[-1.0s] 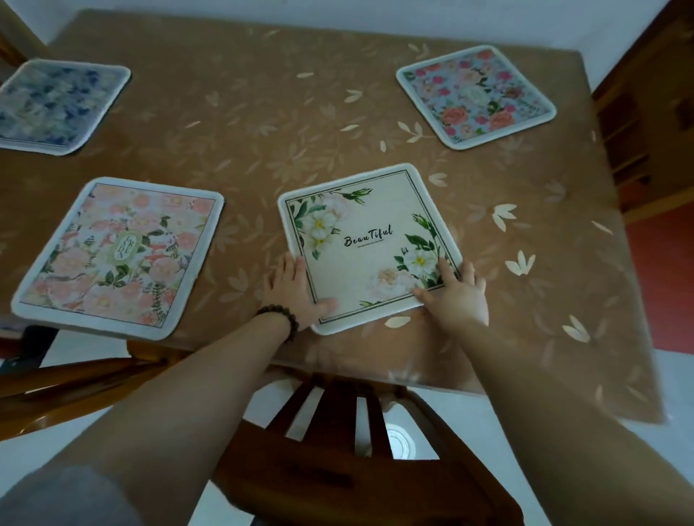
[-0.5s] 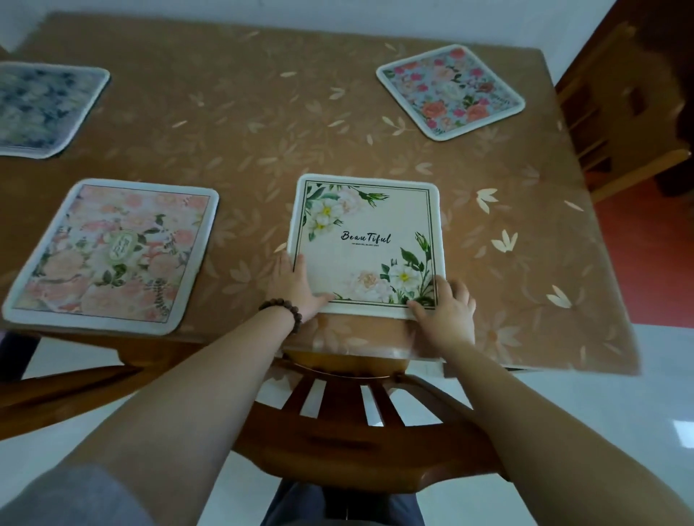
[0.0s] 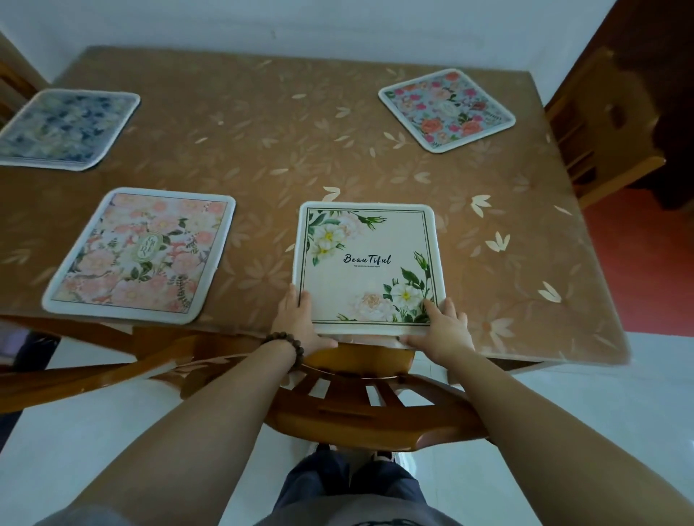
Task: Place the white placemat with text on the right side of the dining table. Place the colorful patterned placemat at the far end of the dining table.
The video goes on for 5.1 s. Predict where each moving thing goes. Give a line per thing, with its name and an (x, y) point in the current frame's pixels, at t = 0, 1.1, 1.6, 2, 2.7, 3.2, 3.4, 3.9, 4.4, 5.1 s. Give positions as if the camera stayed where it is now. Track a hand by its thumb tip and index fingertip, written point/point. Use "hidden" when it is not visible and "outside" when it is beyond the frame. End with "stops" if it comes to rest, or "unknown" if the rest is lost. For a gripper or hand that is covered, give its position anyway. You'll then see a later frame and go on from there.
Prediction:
left hand: (338, 338)/(305, 289) (375, 290)/(359, 264) (517, 294)/(496, 254) (633, 282)/(596, 247) (577, 178)/(536, 165) (524, 138)/(485, 136) (500, 134)/(465, 134) (472, 124)/(440, 127) (451, 127)/(421, 135) (450, 131)/(425, 132)
right hand: (400, 334)/(424, 296) (454, 319)/(477, 293) (592, 326)/(611, 304) outside (623, 172)/(611, 150) (559, 115)/(544, 102) (532, 105)/(517, 90) (498, 99)/(485, 78) (491, 108)/(477, 91) (493, 109)/(475, 95)

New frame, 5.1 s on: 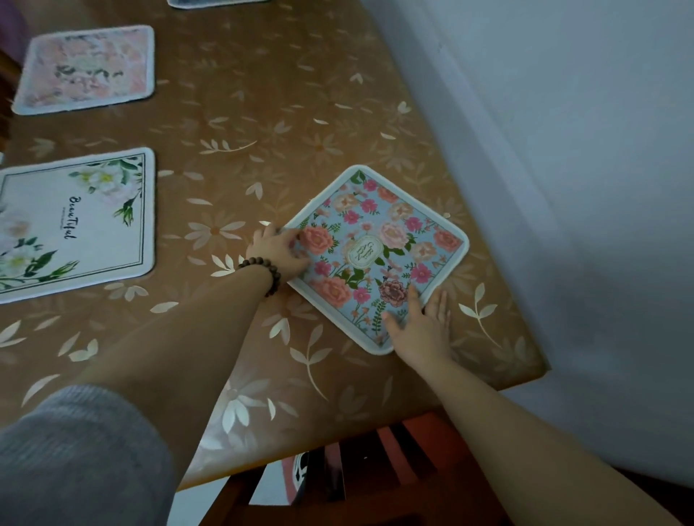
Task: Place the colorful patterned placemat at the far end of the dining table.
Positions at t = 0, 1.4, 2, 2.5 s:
light blue placemat with colorful roses: (368, 254) (311, 298) (323, 337) (324, 341)
left hand: (307, 256)/(299, 229) (279, 367)/(250, 328) (282, 429)/(257, 370) (267, 418)/(242, 372)
right hand: (386, 309)/(415, 280) (358, 325)/(374, 288) (370, 376)/(385, 326) (363, 374)/(385, 327)

